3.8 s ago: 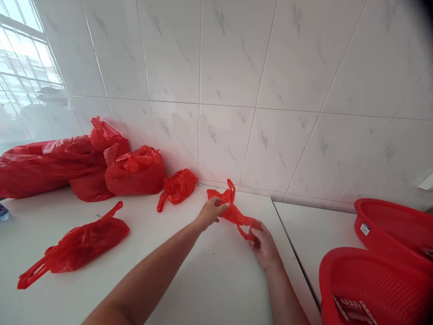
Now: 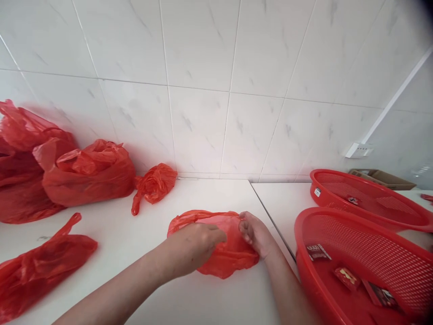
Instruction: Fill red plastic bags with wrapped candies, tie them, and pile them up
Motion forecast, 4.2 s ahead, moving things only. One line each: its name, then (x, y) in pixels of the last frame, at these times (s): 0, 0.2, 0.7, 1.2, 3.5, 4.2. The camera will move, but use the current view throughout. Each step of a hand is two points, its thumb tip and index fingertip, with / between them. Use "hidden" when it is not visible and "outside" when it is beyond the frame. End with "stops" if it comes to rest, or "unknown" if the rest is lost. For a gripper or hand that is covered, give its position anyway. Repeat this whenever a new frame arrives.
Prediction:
red plastic bag: (220, 246) (216, 239) (218, 235) (236, 236) (236, 236) (230, 233)
handful of red wrapped candies: (357, 283) (357, 283) (357, 283) hidden (325, 218) (219, 229)
left hand: (206, 244)/(218, 250) (206, 245)/(227, 235) (207, 233)/(219, 216) (211, 254)/(221, 251) (206, 235)/(196, 210) (204, 234)/(196, 211)
right hand: (245, 212)/(241, 221) (233, 221)/(238, 227) (245, 235)/(237, 226) (312, 287)/(297, 267) (330, 232)/(328, 226) (288, 212)/(287, 211)

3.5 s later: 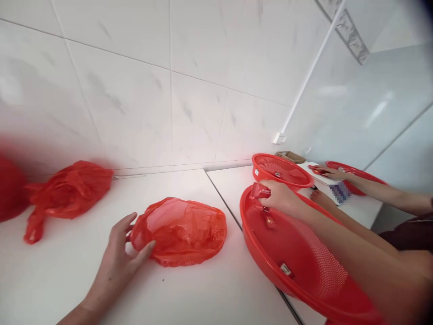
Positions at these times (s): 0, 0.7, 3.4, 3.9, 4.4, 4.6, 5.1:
red plastic bag: (180, 232) (171, 231) (174, 213) (162, 226) (155, 234) (169, 233) (174, 220)
handful of red wrapped candies: (260, 192) (171, 227) (171, 227) (171, 227) (171, 227) (171, 227) hidden
small bunch of wrapped candies: (277, 174) (277, 174) (239, 188) (199, 204) (167, 236) (167, 236) hidden
left hand: (153, 238)/(138, 214) (152, 238)/(139, 215) (151, 233)/(141, 214) (148, 237)/(141, 214) (150, 237)/(140, 215) (144, 233)/(133, 216) (136, 164)/(137, 172)
right hand: (263, 202)/(261, 198) (233, 194)/(233, 193) (240, 183)/(239, 186) (202, 205)/(194, 209) (216, 206)/(222, 196) (218, 213)/(229, 206) (226, 184)/(222, 182)

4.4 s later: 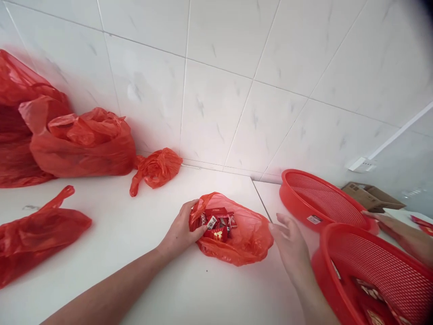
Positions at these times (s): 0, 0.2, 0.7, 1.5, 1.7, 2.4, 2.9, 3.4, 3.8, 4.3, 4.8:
red plastic bag: (231, 230) (231, 230) (257, 224) (276, 221) (258, 222) (263, 222) (257, 212) (250, 229) (256, 237) (253, 240) (248, 239)
left hand: (205, 224)/(200, 202) (201, 219)/(194, 200) (219, 160)/(216, 167) (246, 146)/(242, 149) (244, 167)/(241, 165) (228, 202)/(225, 205) (222, 178)/(226, 181) (223, 183)/(224, 188) (250, 205)/(246, 200) (237, 192)/(241, 207) (243, 203)/(242, 202)
right hand: (272, 221)/(277, 213) (271, 230)/(280, 226) (296, 204)/(288, 199) (310, 197)/(309, 202) (304, 207)/(305, 214) (288, 211)/(285, 205) (290, 185)/(283, 181) (248, 212)/(244, 183) (245, 195)/(244, 199) (271, 190)/(243, 193) (242, 207)/(237, 201)

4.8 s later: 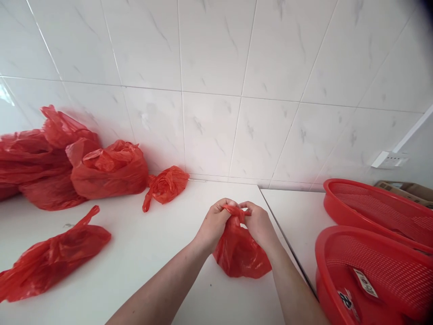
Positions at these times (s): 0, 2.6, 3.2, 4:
red plastic bag: (240, 247) (43, 243) stops
red plastic bag: (169, 184) (171, 186) (223, 218) (210, 215)
left hand: (236, 212)/(235, 211) (179, 207)/(183, 203) (219, 230)/(215, 206) (174, 194)/(174, 204)
right hand: (240, 217)/(236, 212) (251, 217)/(250, 217) (231, 226)/(224, 219) (242, 223)/(243, 226)

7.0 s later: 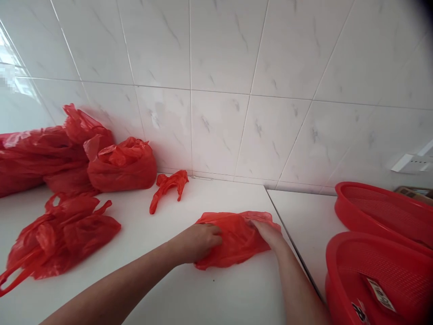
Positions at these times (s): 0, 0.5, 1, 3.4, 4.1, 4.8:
handful of red candy packets: hidden hidden hidden (409, 317) (332, 215) (239, 238)
left hand: (210, 243)/(219, 247) (200, 231)/(221, 230) (210, 232)/(230, 230) (211, 224)/(206, 216) (208, 223)/(207, 218) (207, 224)/(207, 217)
right hand: (248, 220)/(246, 224) (257, 220)/(257, 231) (257, 209)/(254, 212) (335, 301)/(323, 290) (315, 220)/(316, 209) (256, 216)/(256, 211)

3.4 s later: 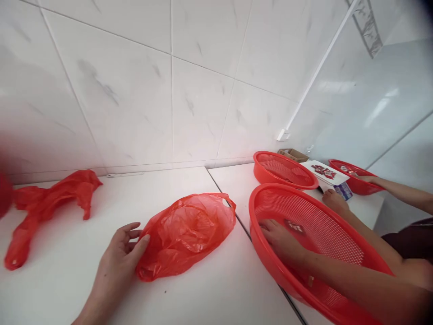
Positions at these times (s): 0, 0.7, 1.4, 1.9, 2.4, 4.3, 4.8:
red plastic bag: (187, 235) (188, 235) (190, 237) (189, 235) (190, 234) (184, 233) (199, 252)
handful of red candy packets: (291, 227) (257, 181) (188, 231) (188, 231) (188, 231) hidden hidden
left hand: (149, 233)/(141, 225) (144, 235)/(142, 227) (142, 236)/(142, 226) (146, 235)/(142, 226) (145, 233)/(142, 226) (120, 240)/(95, 242) (110, 248)/(113, 244)
right hand: (262, 240)/(255, 237) (248, 190)/(247, 180) (200, 205)/(200, 200) unknown

